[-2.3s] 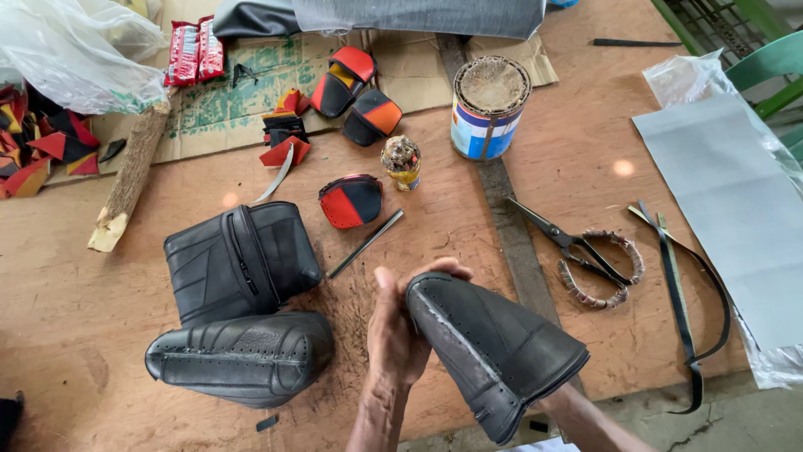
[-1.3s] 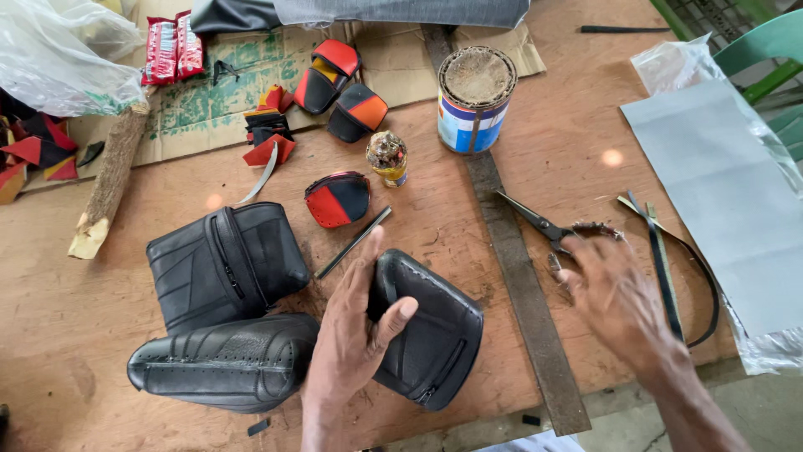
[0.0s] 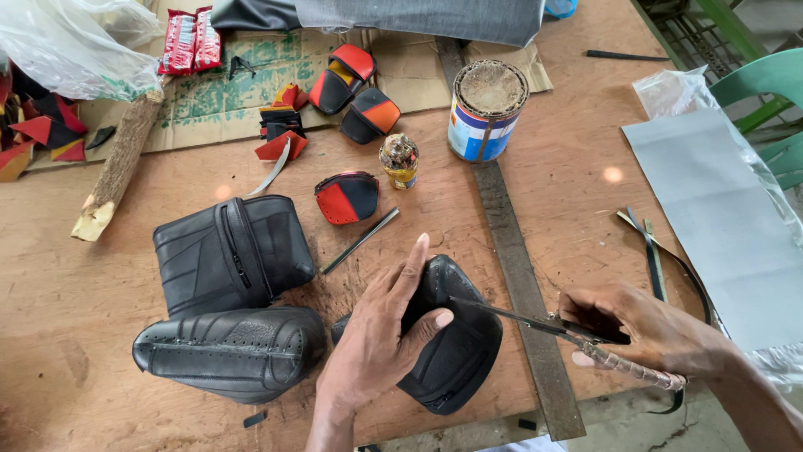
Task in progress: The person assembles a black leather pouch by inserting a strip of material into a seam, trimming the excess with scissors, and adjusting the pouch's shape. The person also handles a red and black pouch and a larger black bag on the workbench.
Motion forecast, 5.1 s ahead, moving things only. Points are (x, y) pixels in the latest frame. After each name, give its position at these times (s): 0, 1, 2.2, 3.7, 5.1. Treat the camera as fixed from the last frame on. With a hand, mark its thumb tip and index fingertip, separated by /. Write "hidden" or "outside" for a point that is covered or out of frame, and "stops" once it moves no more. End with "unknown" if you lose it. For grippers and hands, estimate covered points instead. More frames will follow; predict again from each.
black leather pouch with perforated seam: (442, 339) (446, 339) (443, 305) (489, 353) (508, 340)
scissors with wrapped handles: (571, 333) (571, 319) (586, 242) stops
left hand: (452, 318)/(419, 235) (451, 318)/(419, 235) (454, 309)/(413, 238) (408, 279)/(455, 261) (432, 292)/(459, 247)
right hand: (567, 359)/(597, 333) (572, 346)/(591, 318) (465, 277)/(475, 271) (493, 364)/(484, 345) (509, 347)/(501, 331)

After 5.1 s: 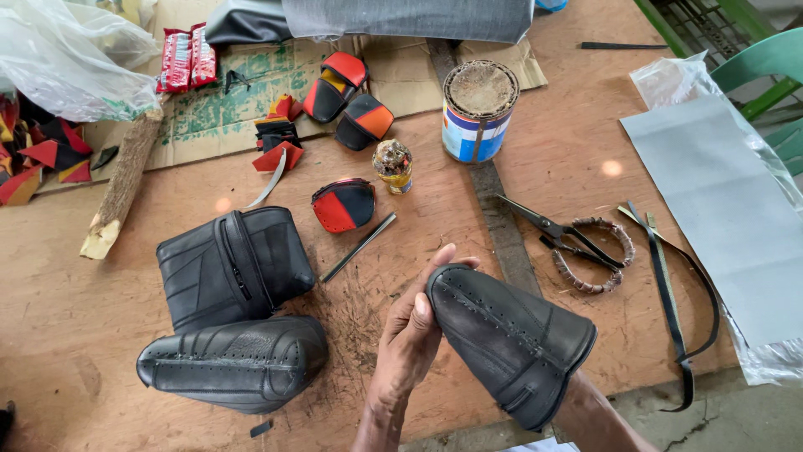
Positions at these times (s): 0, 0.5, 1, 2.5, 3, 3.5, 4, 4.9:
black leather pouch with perforated seam: (508, 342) (508, 321) (509, 309) (468, 307) (480, 304) (489, 293) (486, 287) (469, 304)
left hand: (423, 298)/(450, 251) (426, 308)/(424, 268) (408, 345)/(418, 281) (448, 304)/(434, 274) (447, 317)/(426, 274) (459, 292)/(447, 275) (454, 275)/(437, 256) (489, 296)/(444, 230)
right hand: (513, 348)/(504, 332) (466, 320)/(475, 278) (485, 314)/(486, 285) (496, 282)/(495, 234) (517, 303)/(521, 259) (561, 283)/(548, 236) (553, 297)/(546, 251) (513, 284)/(510, 248)

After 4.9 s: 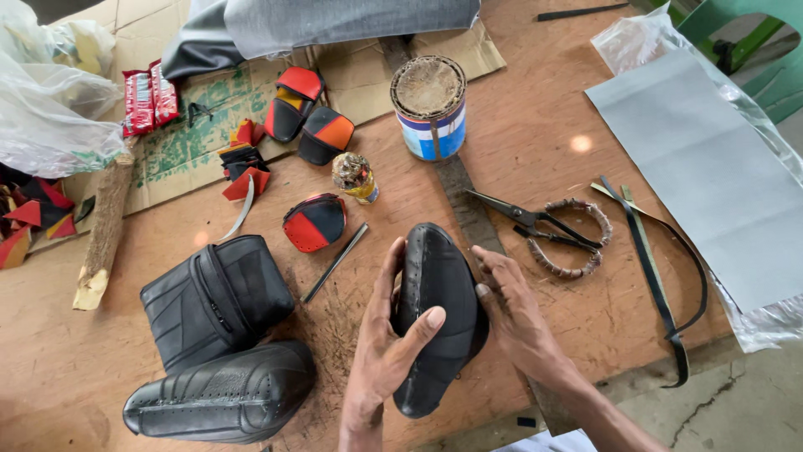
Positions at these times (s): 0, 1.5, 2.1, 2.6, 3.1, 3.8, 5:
black leather pouch with perforated seam: (439, 314) (339, 372) (204, 395) (205, 387) stops
black leather pouch with perforated seam: (220, 394) (234, 431) outside outside outside stops
black leather bag with zipper: (216, 301) (216, 301) (216, 301) (187, 311) (188, 303) stops
stack of red and black leather pieces: (315, 222) (315, 222) (315, 222) (315, 222) (315, 222) (315, 222) (344, 286)
small yellow glue bottle: (355, 178) (355, 178) (355, 178) (355, 178) (355, 178) (366, 172) (371, 172)
left hand: (441, 313)/(400, 246) (200, 419)/(197, 433) outside (210, 446)/(198, 440) (249, 442)/(230, 444) (365, 319)/(351, 291) (338, 290)/(313, 266)
right hand: (481, 289)/(475, 252) (374, 403)/(333, 351) (230, 415)/(188, 374) (236, 329)/(228, 312) (261, 318)/(245, 287) (360, 197)/(366, 139) (375, 288)/(343, 250)

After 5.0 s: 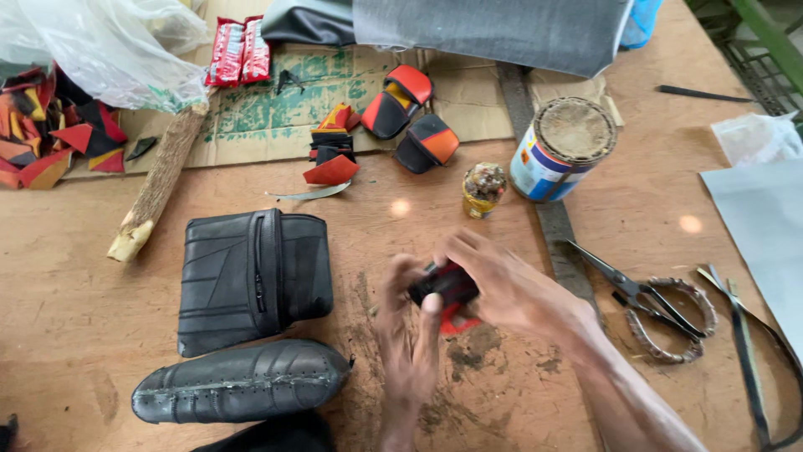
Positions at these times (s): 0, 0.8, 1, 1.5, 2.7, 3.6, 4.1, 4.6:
stack of red and black leather pieces: (445, 295) (522, 322) (535, 326) (540, 317) (526, 306) stops
thin black leather strip with pale backing: (778, 339) (778, 339) (778, 339) (778, 339) (657, 393) (621, 417) (606, 260) (708, 353)
thin black leather strip with pale backing: (747, 364) (747, 364) (747, 364) (747, 364) (633, 356) (563, 282) (472, 261) (500, 353)
left hand: (436, 298)/(407, 264) (509, 306)/(492, 300) (526, 315)/(507, 295) (513, 301)/(500, 272) (639, 323)/(628, 301) (583, 294)/(580, 278) (429, 248)/(447, 258) (418, 266)/(448, 284)
right hand: (465, 304)/(444, 255) (537, 359)/(564, 337) (533, 373)/(549, 346) (566, 356)/(581, 326) (653, 293)/(651, 293) (624, 290)/(610, 267) (763, 244)/(753, 250) outside

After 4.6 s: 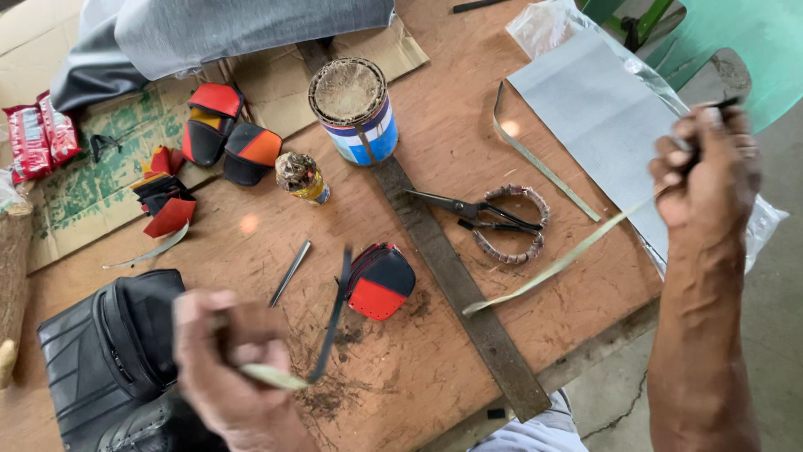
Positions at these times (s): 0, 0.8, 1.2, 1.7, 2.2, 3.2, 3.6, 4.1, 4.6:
black leather pouch with perforated seam: (144, 429) (144, 429) (144, 429) (144, 429) (144, 429) (338, 341) (336, 329) (336, 335) (372, 313)
thin black leather strip with pale backing: (583, 245) (596, 274) (531, 291) (489, 308) (357, 380) (403, 366) (441, 381) (447, 363) (444, 376)
thin black leather strip with pale backing: (326, 345) (467, 285) (442, 250) stops
left hand: (192, 308)/(228, 312) (435, 235)/(445, 211) (460, 222)/(409, 176) (410, 338)/(388, 301) outside/(265, 446) (254, 373)/(173, 370) (294, 379)/(223, 349) (288, 374)/(209, 348) (311, 392)/(279, 354)
right hand: (708, 112)/(698, 117) (668, 244)/(638, 231) (529, 226)/(527, 226) (467, 249)/(469, 248) outside (377, 323)/(373, 309) (387, 291)/(392, 269) (409, 286)/(398, 292) (471, 339)/(456, 333)

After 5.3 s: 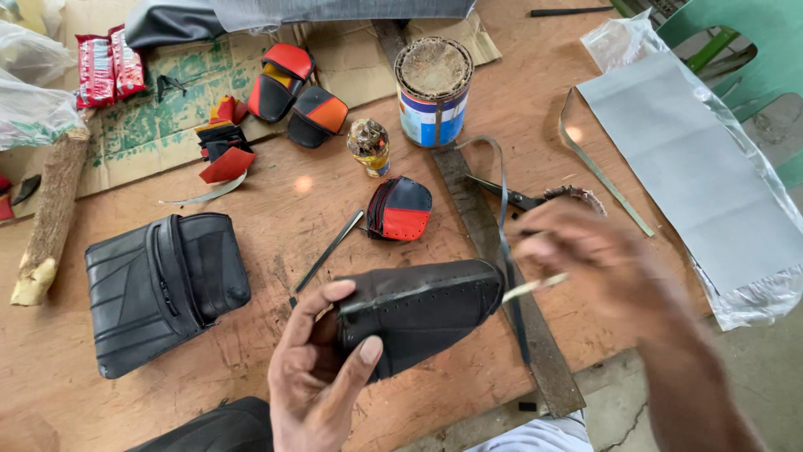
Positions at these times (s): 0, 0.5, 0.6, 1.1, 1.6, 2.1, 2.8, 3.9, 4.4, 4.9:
black leather pouch with perforated seam: (414, 311) (379, 291) (378, 293) (409, 298) (409, 303) (405, 308) (406, 307) (410, 318) (402, 324) (395, 325)
thin black leather strip with pale backing: (533, 286) (690, 212) (688, 222) (495, 308) (427, 339) (425, 343) (428, 349) (450, 327) (441, 320) (435, 317)
left hand: (375, 339)/(346, 283) (322, 328)/(317, 300) (327, 328)/(321, 299) (387, 339)/(383, 305) (410, 348)/(398, 332) (414, 352)/(403, 338) (418, 358)/(407, 350) (417, 359)/(382, 363) (414, 349)/(367, 359) (406, 344)/(367, 336)
right hand: (553, 251)/(530, 237) (727, 97)/(704, 78) (705, 104)/(683, 92) (476, 326)/(477, 312) (441, 347)/(451, 328) (437, 342)/(455, 331) (443, 354)/(460, 330) (482, 311)/(490, 301) (470, 306)/(473, 290) (464, 299)/(472, 284)

